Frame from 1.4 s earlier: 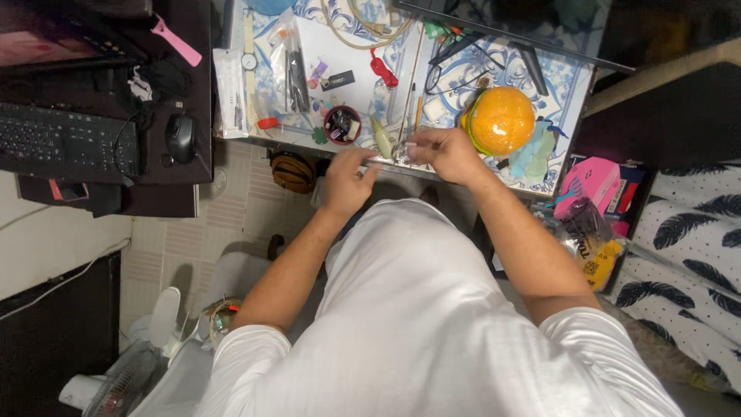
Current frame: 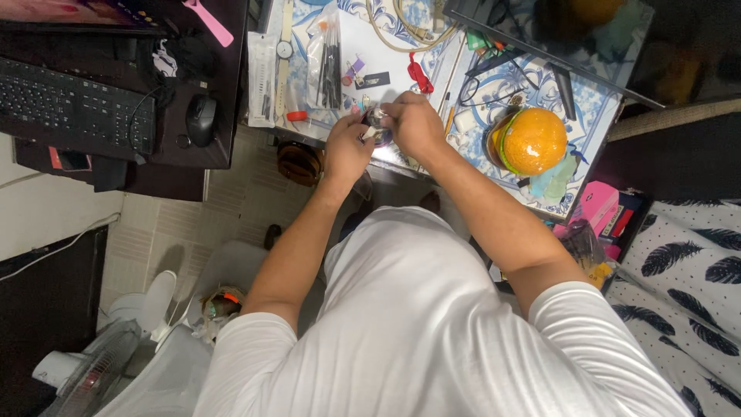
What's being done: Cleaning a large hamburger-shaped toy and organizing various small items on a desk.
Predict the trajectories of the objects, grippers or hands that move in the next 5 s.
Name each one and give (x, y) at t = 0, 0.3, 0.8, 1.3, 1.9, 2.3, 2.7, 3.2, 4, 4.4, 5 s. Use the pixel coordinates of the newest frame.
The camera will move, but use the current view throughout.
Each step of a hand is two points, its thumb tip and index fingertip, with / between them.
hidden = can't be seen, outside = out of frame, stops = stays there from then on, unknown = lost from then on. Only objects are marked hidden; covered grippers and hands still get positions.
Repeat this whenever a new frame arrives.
small round red tin: (377, 124) (374, 123) (375, 131) (402, 125) stops
small flat black and white packet with blue lettering: (373, 80) (373, 80) (373, 80) (373, 80) (367, 67) (353, 110) (372, 129) (518, 194) hidden hidden hidden
left hand: (370, 138)/(366, 129) (373, 142)/(369, 133) (375, 146)/(361, 126) (369, 86)/(368, 82) (367, 75)/(366, 56) (345, 107)/(351, 103) (363, 125)/(369, 119) (495, 190)/(501, 183) (533, 186)/(532, 179) (515, 185)/(513, 177) (631, 287)/(674, 258)
right hand: (385, 122)/(383, 109) (380, 122)/(369, 110) (384, 149)/(380, 109) (412, 166)/(413, 125) (447, 179)/(449, 157) (431, 182)/(429, 160) (454, 199)/(452, 178) (526, 185)/(526, 174) unknown

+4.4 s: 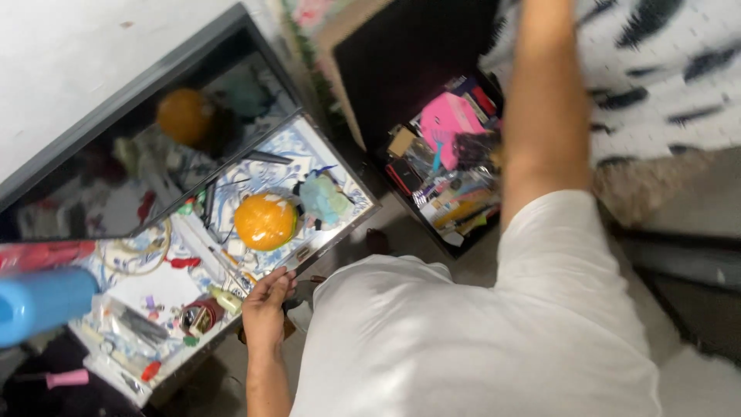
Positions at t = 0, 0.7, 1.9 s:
left hand: (283, 278)/(285, 269) (370, 279)/(361, 236) (242, 332)/(234, 326)

